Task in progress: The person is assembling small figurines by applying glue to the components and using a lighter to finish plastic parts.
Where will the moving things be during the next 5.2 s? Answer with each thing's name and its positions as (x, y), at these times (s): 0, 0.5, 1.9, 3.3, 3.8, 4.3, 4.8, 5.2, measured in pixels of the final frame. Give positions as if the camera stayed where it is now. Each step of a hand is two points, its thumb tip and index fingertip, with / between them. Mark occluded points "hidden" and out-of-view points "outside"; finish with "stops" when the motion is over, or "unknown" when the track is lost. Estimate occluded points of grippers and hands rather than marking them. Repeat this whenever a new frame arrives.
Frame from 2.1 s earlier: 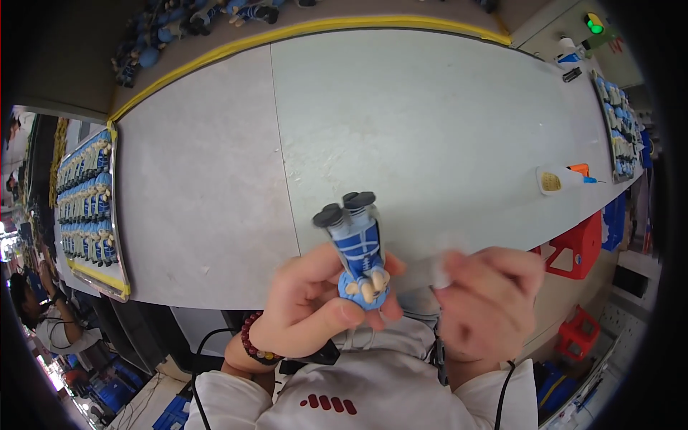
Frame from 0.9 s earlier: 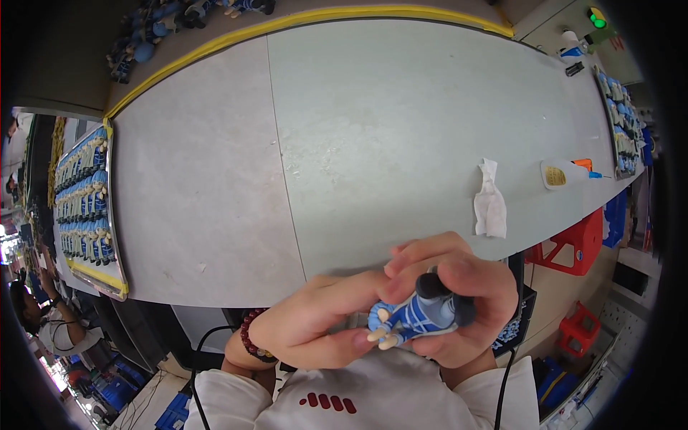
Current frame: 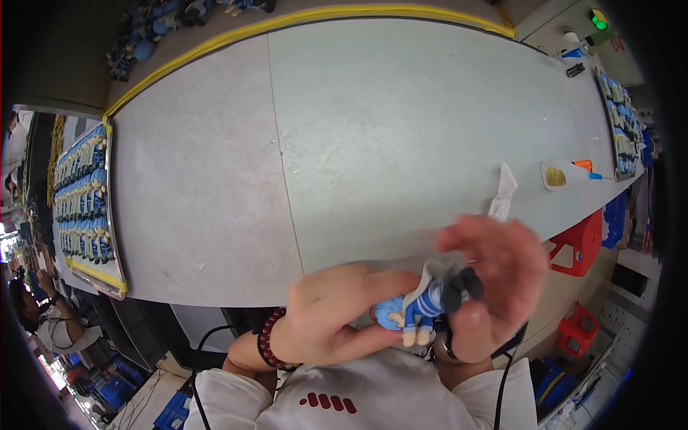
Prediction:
blue figurine with black shoes: (425, 304) (402, 297) (378, 241) (395, 271) (371, 260) (366, 263) (374, 257) (374, 252)
glue bottle with blue nozzle: (564, 175) (564, 175) (558, 257) (501, 297) (541, 280) (541, 140) (543, 149) (543, 142)
left hand: (410, 333)/(405, 280) (402, 348)/(386, 283) (390, 299)/(377, 244) (389, 338)/(388, 258) (375, 325)/(377, 253) (373, 312)/(373, 245) (374, 307)/(371, 253) (375, 299)/(372, 250)
right hand: (467, 310)/(514, 223) (474, 240)/(489, 203) (581, 273)/(564, 195) (537, 335)/(494, 276) (560, 304)/(527, 244) (531, 149)/(531, 122) (527, 161)/(527, 133) (531, 156)/(528, 127)

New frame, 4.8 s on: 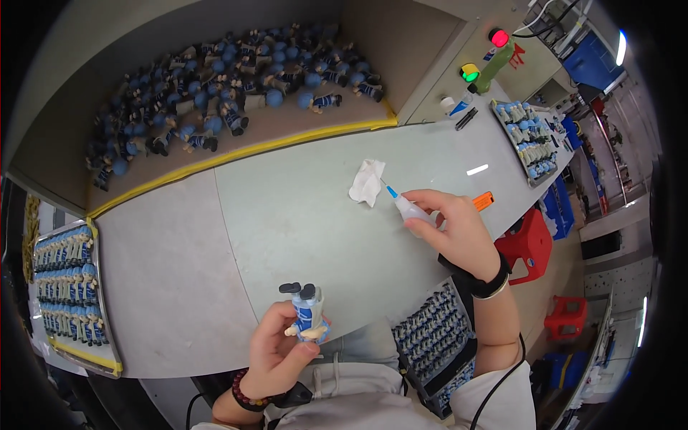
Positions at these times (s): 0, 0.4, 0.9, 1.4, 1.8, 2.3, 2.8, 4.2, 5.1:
blue figurine with black shoes: (307, 315) (307, 312) (302, 311) (297, 311) (299, 312) (292, 313) (317, 312) (362, 337) (368, 352)
glue bottle with blue nozzle: (414, 213) (414, 208) (430, 192) (488, 161) (486, 169) stops
left hand: (314, 344)/(307, 315) (314, 340)/(308, 313) (313, 339)/(306, 311) (309, 338)/(302, 314) (309, 340)/(305, 313) (306, 337)/(300, 311) (312, 341)/(322, 307) (366, 376)/(350, 336) (377, 388)/(354, 341)
right hand: (414, 222)/(412, 200) (417, 216)/(412, 195) (430, 206)/(427, 178) (485, 168)/(494, 148) (495, 191)/(503, 175) (488, 221)/(491, 216) (501, 227)/(504, 219) (364, 359)/(365, 348) (368, 373)/(374, 363)

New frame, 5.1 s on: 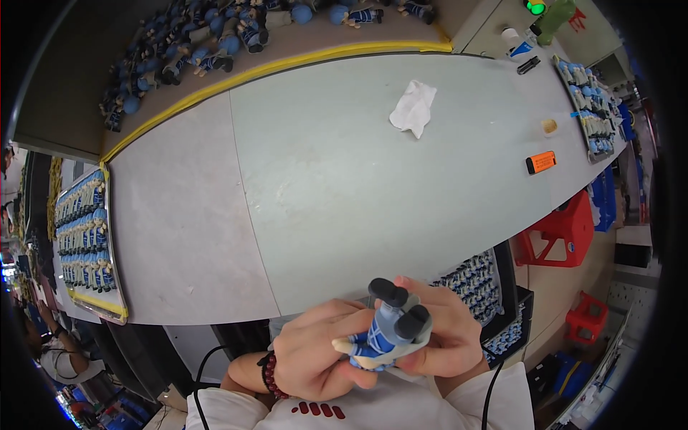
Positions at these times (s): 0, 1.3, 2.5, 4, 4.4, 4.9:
blue figurine with black shoes: (389, 330) (287, 258) (286, 254) stops
orange lighter: (541, 162) (542, 179) (583, 136) (575, 132) stops
left hand: (388, 381)/(375, 312) (274, 287)/(308, 251) stops
right hand: (384, 356)/(393, 347) (544, 194)/(551, 183) (592, 121)/(579, 149) (583, 117)/(575, 149) stops

